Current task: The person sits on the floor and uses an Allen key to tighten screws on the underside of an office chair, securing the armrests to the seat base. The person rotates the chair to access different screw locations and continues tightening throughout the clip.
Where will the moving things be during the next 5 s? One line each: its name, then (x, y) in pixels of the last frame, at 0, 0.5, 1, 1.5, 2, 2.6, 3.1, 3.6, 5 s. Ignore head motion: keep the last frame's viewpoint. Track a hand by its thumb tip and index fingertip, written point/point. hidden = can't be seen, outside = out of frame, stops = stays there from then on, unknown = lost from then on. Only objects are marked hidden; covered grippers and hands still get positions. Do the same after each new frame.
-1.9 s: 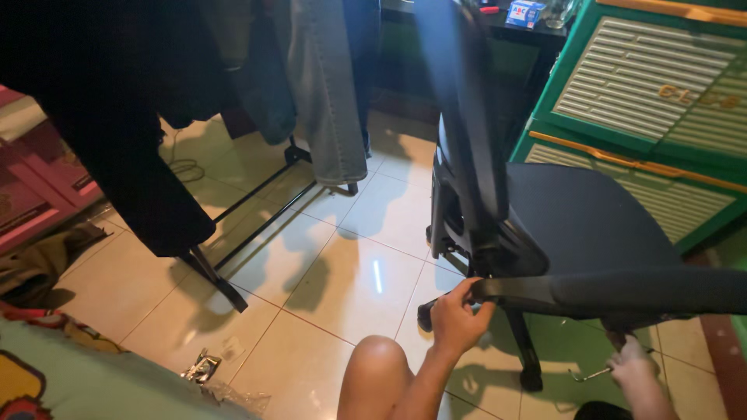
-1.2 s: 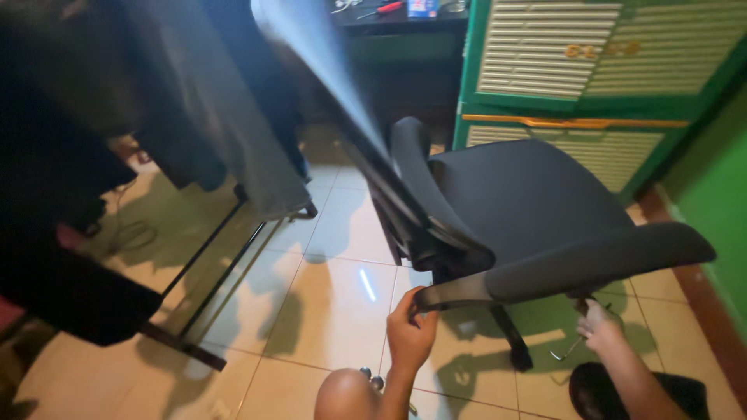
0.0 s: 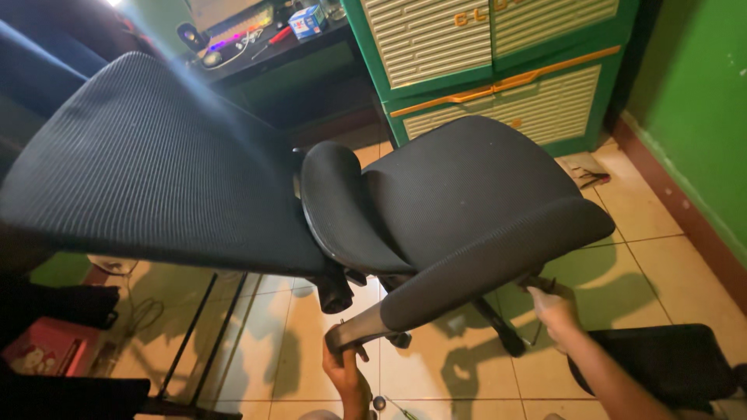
black office chair: (420, 204) (409, 221) (390, 231) (392, 228) (407, 224) (424, 212) (421, 225) stops
black chair armrest: (484, 271) (497, 252) (476, 269) (472, 274) (484, 266) (444, 291) (430, 308) (440, 316) (412, 327)
metal Allen key: (537, 333) (543, 329) (536, 331) (538, 322) (563, 323) (543, 327) (539, 341) (532, 335) (520, 357)
left hand: (352, 341)/(343, 325) (367, 330)/(356, 316) (365, 341)/(356, 328) (360, 341)/(353, 329) (372, 328)/(368, 317) (368, 338)/(369, 331) (403, 351)/(411, 344) (436, 349)/(439, 344) (509, 389)/(516, 386)
right hand: (529, 281)/(535, 300) (531, 264)/(531, 287) (535, 262)/(529, 277) (534, 262)/(532, 279) (538, 265)/(540, 280) (528, 294)/(526, 289) (530, 292)/(524, 300) (522, 292)/(518, 305) (512, 314)/(499, 321)

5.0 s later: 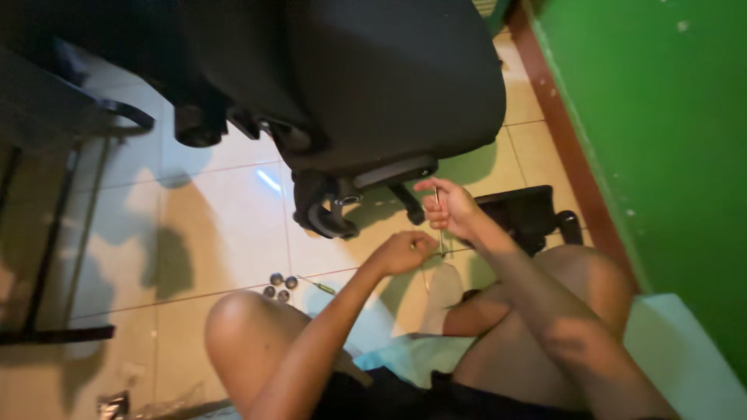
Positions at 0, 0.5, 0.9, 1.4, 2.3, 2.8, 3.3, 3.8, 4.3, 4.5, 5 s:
metal Allen key: (440, 219) (430, 225) (435, 225) (435, 221) (428, 218) (432, 209) (430, 211) (425, 215) (418, 209) stops
left hand: (429, 249)/(432, 247) (441, 248)/(432, 253) (443, 247)/(451, 253) (447, 247)/(454, 258) (450, 250)/(426, 261) (439, 231)/(450, 241) (447, 244)/(431, 250) (437, 247)/(421, 258) (436, 231)/(438, 254) (438, 251)/(409, 246) (422, 243)/(411, 255)
right hand: (435, 181)/(422, 189) (427, 190)/(419, 195) (426, 188)/(418, 194) (424, 187)/(416, 193) (421, 183)/(412, 187) (422, 174)/(411, 178) (421, 178)/(413, 181) (417, 179)/(410, 181) (408, 181)/(404, 183) (410, 179)/(406, 181) (410, 178)/(411, 179)

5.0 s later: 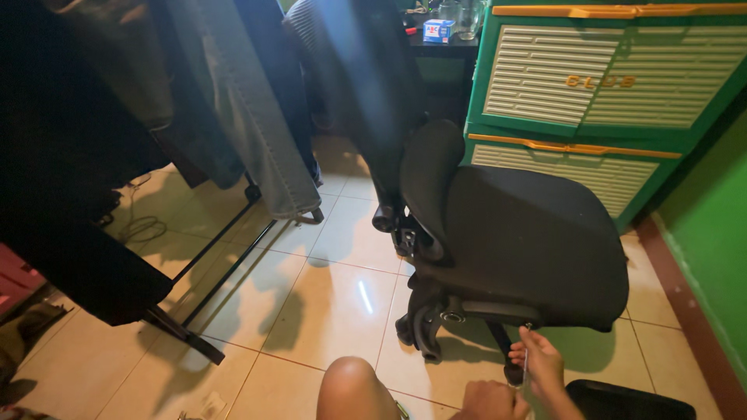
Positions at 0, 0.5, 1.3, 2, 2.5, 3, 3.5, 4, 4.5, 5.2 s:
black chair armrest: (451, 313) (451, 313) (451, 313) (452, 323) (449, 326) (440, 325) (446, 324) (456, 306) (453, 306) (438, 315)
metal Allen key: (524, 369) (532, 369) (531, 367) (530, 375) (533, 374) (533, 388) (538, 394) (536, 376) (534, 381) (516, 394)
left hand: (521, 401)/(505, 411) (533, 400)/(524, 400) (534, 392)/(545, 403) (484, 315)/(491, 317) (493, 313)/(493, 319) (487, 314)/(486, 324) (481, 327)/(479, 314) (479, 294)/(498, 290) (484, 287)/(506, 291) (474, 295)/(488, 306)
right hand: (522, 331)/(522, 333) (536, 330)/(526, 331) (537, 328)/(526, 331) (530, 317)/(519, 324) (526, 318)/(515, 329) (529, 322)/(520, 329) (546, 346)/(539, 357) (537, 330)/(530, 337) (537, 328)/(531, 334) (522, 343)/(514, 347)

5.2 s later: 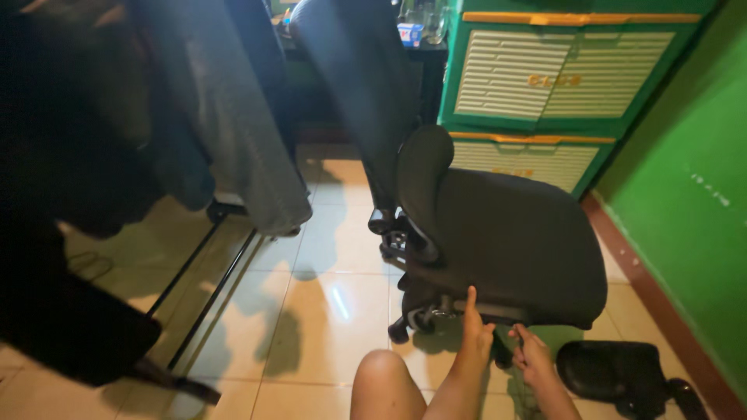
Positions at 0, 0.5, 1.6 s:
black chair armrest: (444, 306) (437, 320) (457, 338)
metal Allen key: (518, 367) (517, 380) (523, 407)
left hand: (470, 283)/(479, 291) (468, 291)/(475, 297) (473, 327)/(481, 330)
right hand: (517, 320)/(511, 325) (513, 326)/(507, 337) (524, 355)/(518, 355)

